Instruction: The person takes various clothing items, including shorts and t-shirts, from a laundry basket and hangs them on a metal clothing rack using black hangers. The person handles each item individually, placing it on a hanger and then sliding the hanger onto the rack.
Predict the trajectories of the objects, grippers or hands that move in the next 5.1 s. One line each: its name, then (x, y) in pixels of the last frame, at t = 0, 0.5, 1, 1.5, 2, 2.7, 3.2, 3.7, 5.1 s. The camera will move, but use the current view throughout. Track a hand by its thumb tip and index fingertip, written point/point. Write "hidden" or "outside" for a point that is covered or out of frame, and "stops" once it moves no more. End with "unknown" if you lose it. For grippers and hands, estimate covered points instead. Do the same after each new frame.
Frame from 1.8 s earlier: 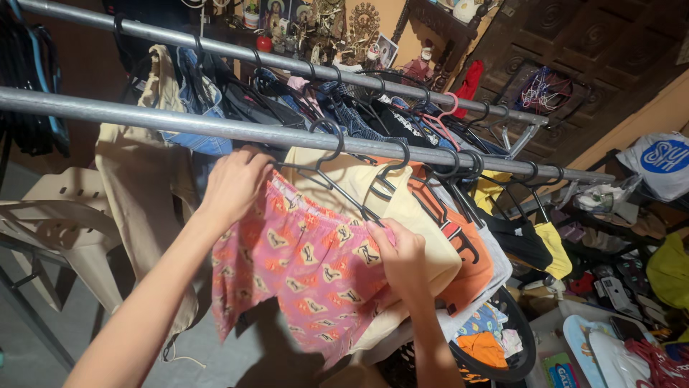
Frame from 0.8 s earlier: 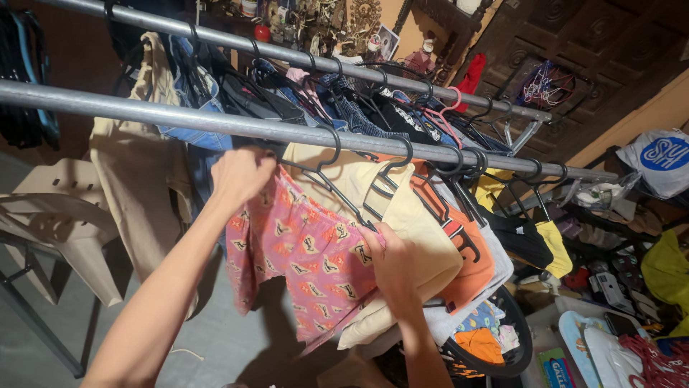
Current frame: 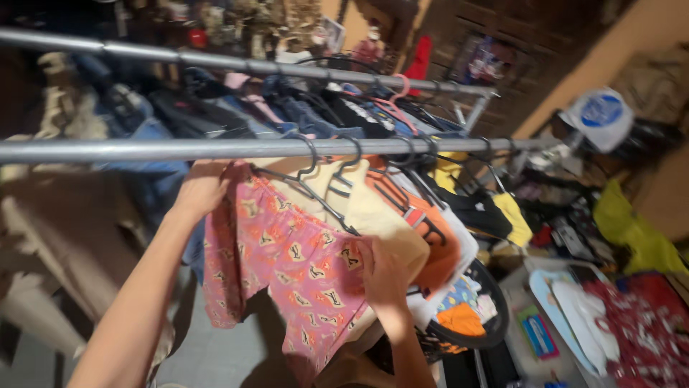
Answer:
pink patterned shorts: (289, 253) (287, 252) (275, 267) stops
blue patterned shorts: (458, 294) (458, 294) (458, 294) (458, 294) (474, 289) (537, 294) (511, 368) (434, 351) (203, 292)
left hand: (228, 173)/(232, 160) (251, 232)/(246, 230) unknown
right hand: (361, 245)/(360, 243) (341, 334)/(351, 340) (372, 359)/(379, 349) (410, 378)/(414, 368) (459, 378)/(466, 375) (493, 371)/(519, 371) (559, 375)/(571, 365) outside/(447, 355) (342, 254)/(317, 231)

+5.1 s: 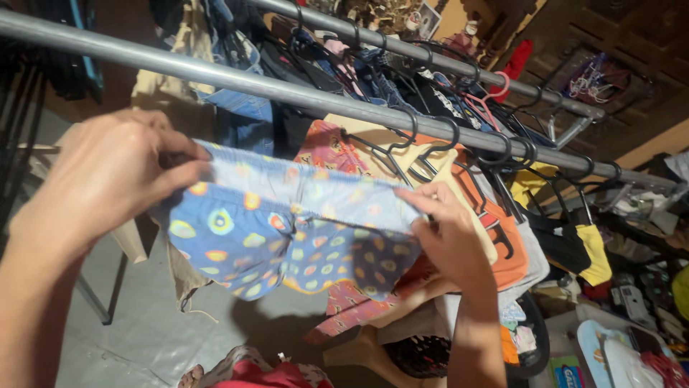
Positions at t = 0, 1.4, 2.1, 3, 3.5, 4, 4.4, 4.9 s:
blue patterned shorts: (291, 226) (246, 211) (254, 223) (272, 225) (251, 246) (260, 229) (287, 226) (316, 280)
black hanger: hidden hidden hidden (12, 77) (29, 176) (78, 253) (109, 236) (147, 219)
left hand: (203, 174)/(192, 156) (58, 139)/(55, 128) (103, 81)/(93, 77) (85, 138)/(56, 110) (53, 252)/(46, 233) (113, 321)/(131, 286) (239, 240)/(260, 245) (304, 202)/(312, 203)
right hand: (419, 222)/(400, 196) (316, 182)/(323, 136) (305, 184)/(316, 146) (313, 186)/(321, 151) (302, 194)/(311, 157) (301, 210)/(300, 156) (321, 228)/(325, 167) (330, 231)/(338, 190)

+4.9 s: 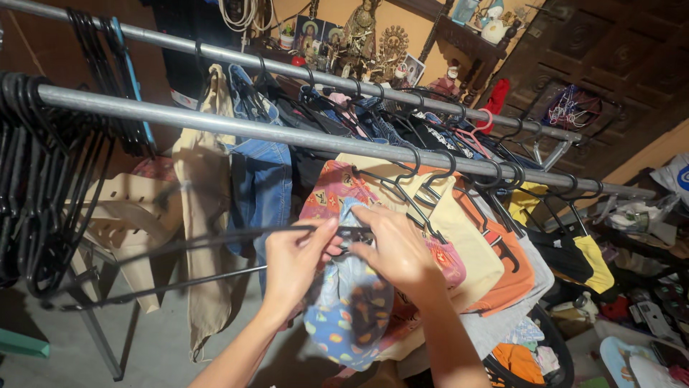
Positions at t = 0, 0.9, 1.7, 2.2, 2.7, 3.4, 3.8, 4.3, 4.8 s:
blue patterned shorts: (347, 296) (339, 290) (250, 324) (272, 306) (284, 300) (327, 244) (356, 268) (378, 278) (394, 245)
black hanger: (205, 246) (223, 183) (146, 190) (135, 184) stops
black hanger: hidden hidden hidden (14, 157) (3, 147) (29, 297) (196, 227) (310, 172) (325, 129)
left hand: (331, 224)/(336, 226) (348, 220)/(338, 221) (157, 175)/(180, 189) (58, 193)/(38, 179) outside (130, 352)/(134, 346) (289, 234)/(282, 227) (380, 188)/(377, 180) (372, 260)/(365, 232)
right hand: (355, 250)/(358, 213) (361, 221)/(361, 207) (281, 269)/(285, 249) (279, 263)/(283, 244) (322, 239)/(315, 230) (377, 214)/(361, 172) (400, 233)/(376, 189) (390, 203)/(389, 178) (410, 176)/(407, 165)

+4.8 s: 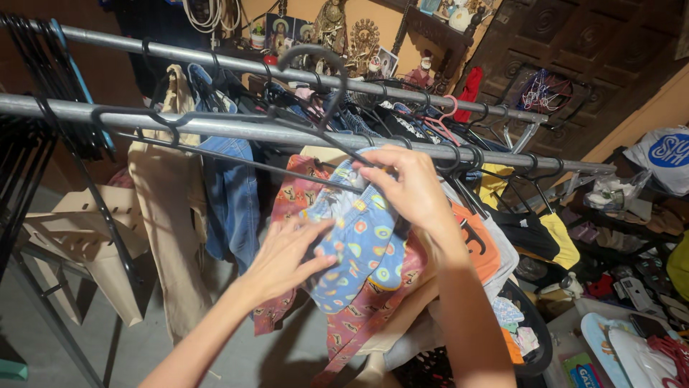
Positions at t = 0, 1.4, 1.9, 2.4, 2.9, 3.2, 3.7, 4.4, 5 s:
blue patterned shorts: (353, 242) (278, 242) (297, 230) (304, 289) (315, 251) (298, 258) (302, 256) (290, 270) (297, 272)
black hanger: (274, 129) (292, 153) (297, 153) (322, 212) (310, 174) (302, 186) (313, 184) (334, 204) (342, 202)
left hand: (332, 259)/(327, 231) (204, 163)/(198, 150) (187, 156)/(190, 140) (205, 189)/(207, 183) (235, 162)/(239, 155) (240, 167)/(241, 153) (322, 177)/(318, 165) (339, 187)/(333, 183) (344, 195)/(333, 179)
right hand: (365, 173)/(362, 161) (398, 197)/(393, 174) (423, 202)/(416, 197) (424, 281)/(415, 279) (390, 255)/(388, 258) (355, 264)/(358, 265) (428, 220)/(428, 214) (474, 234)/(475, 232) (514, 315)/(521, 311)

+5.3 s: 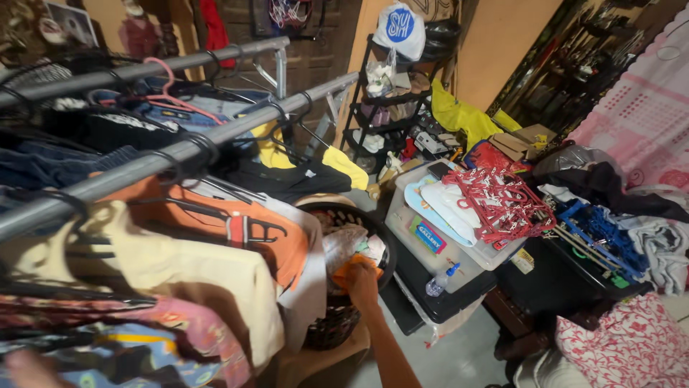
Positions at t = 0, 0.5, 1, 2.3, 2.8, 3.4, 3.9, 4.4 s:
orange t-shirt: (355, 269) (365, 250) (389, 236) (291, 204) (281, 276) outside outside outside
left hand: (87, 312)/(63, 306) (354, 242)/(358, 235) (373, 243)/(377, 223) unknown
right hand: (349, 271)/(351, 263) (370, 236)/(374, 235) (414, 213)/(406, 212) (431, 188)/(443, 139) (534, 113)/(545, 72) (319, 89)/(298, 20) unknown

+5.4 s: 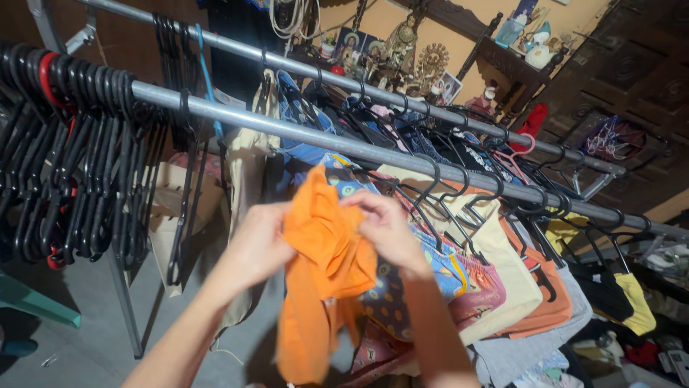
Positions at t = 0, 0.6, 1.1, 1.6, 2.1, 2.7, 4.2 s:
orange t-shirt: (321, 264) (353, 263) (351, 226) (327, 256) (358, 276) (346, 268) (343, 260)
left hand: (316, 235)/(319, 209) (343, 244)/(339, 197) (283, 181)/(290, 179) (300, 197)/(290, 206) (270, 213)/(271, 223) (245, 238)/(246, 225) (22, 241)/(29, 232)
right hand: (346, 223)/(340, 208) (394, 177)/(387, 173) (436, 161)/(425, 141) (445, 181)/(435, 185) (433, 240)/(454, 243) (438, 244)/(434, 216) (412, 221)/(403, 186)

